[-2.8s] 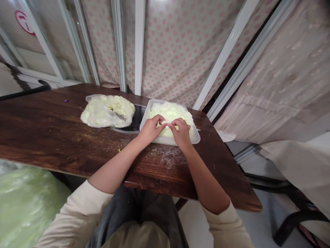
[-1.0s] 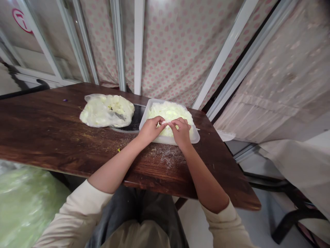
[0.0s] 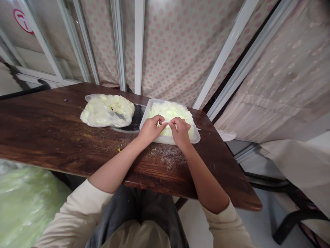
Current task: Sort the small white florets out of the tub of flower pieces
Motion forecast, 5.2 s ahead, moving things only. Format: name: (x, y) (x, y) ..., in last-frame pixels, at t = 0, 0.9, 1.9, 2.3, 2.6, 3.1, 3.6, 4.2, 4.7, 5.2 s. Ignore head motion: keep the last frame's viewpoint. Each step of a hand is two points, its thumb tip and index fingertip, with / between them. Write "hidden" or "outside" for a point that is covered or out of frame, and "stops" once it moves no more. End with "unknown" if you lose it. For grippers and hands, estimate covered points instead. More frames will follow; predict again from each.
small stack of pale flower pieces: (166, 123) (166, 123) (160, 122) (165, 129) (168, 133) (165, 121) (165, 123) (161, 122) hidden hidden
left hand: (166, 124)/(165, 123) (167, 123)/(166, 123) (162, 122)/(163, 122) (172, 130)/(170, 133) (175, 137)/(174, 138) (167, 122)/(167, 123) (166, 122)/(165, 124) (166, 121)/(164, 124) (165, 123)/(165, 125) (166, 121)/(159, 127)
right hand: (169, 122)/(169, 126) (170, 121)/(170, 129) (177, 118)/(179, 124) (179, 118)/(180, 123) (182, 118)/(182, 122) (170, 121)/(168, 122) (172, 121)/(172, 126) (174, 119)/(170, 119) (167, 122)/(173, 130) (167, 123)/(167, 127)

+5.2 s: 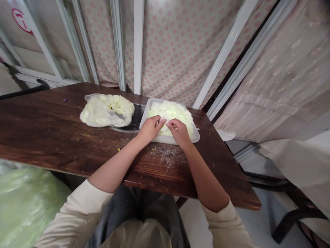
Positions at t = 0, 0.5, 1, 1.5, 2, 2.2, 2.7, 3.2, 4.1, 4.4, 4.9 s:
small white floret: (166, 122) (164, 121) (151, 158) stops
left hand: (165, 121)/(159, 127) (164, 123)/(161, 128) (158, 121)/(162, 122) (154, 122)/(161, 121) (158, 123)/(159, 115) (158, 121)/(157, 114) (157, 119)/(156, 124) (161, 122)/(156, 125) unknown
right hand: (167, 123)/(167, 127) (166, 123)/(167, 127) (171, 120)/(171, 126) (172, 120)/(169, 123) (163, 127)/(162, 127) (167, 127)/(163, 129) (167, 132)/(155, 134) (163, 134)/(158, 137) (170, 124)/(166, 123) (173, 123)/(170, 121) (173, 121)/(173, 124)

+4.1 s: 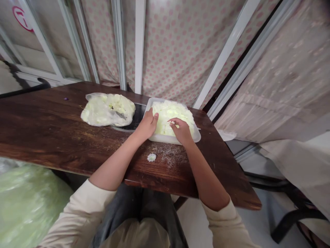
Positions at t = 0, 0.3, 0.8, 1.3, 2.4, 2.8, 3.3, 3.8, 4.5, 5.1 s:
right hand: (171, 124)/(167, 123) (174, 123)/(171, 121) (174, 121)/(174, 124) (173, 120)/(175, 127) (168, 125)/(169, 132) (171, 122)/(173, 130) (170, 122)/(170, 129) (166, 124)/(168, 116) (168, 124)/(167, 127) (169, 123)/(168, 128)

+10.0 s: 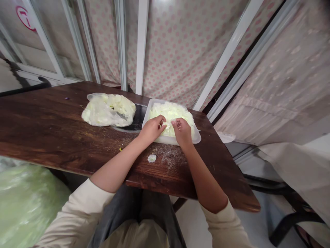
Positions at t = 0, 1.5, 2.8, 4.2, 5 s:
left hand: (165, 126)/(165, 123) (167, 125)/(167, 124) (166, 125)/(164, 126) (165, 125)/(163, 129) (164, 125)/(162, 130)
right hand: (174, 121)/(173, 123) (171, 123)/(171, 129) (168, 125)/(169, 128) (169, 126)/(169, 132) (167, 126)/(168, 132)

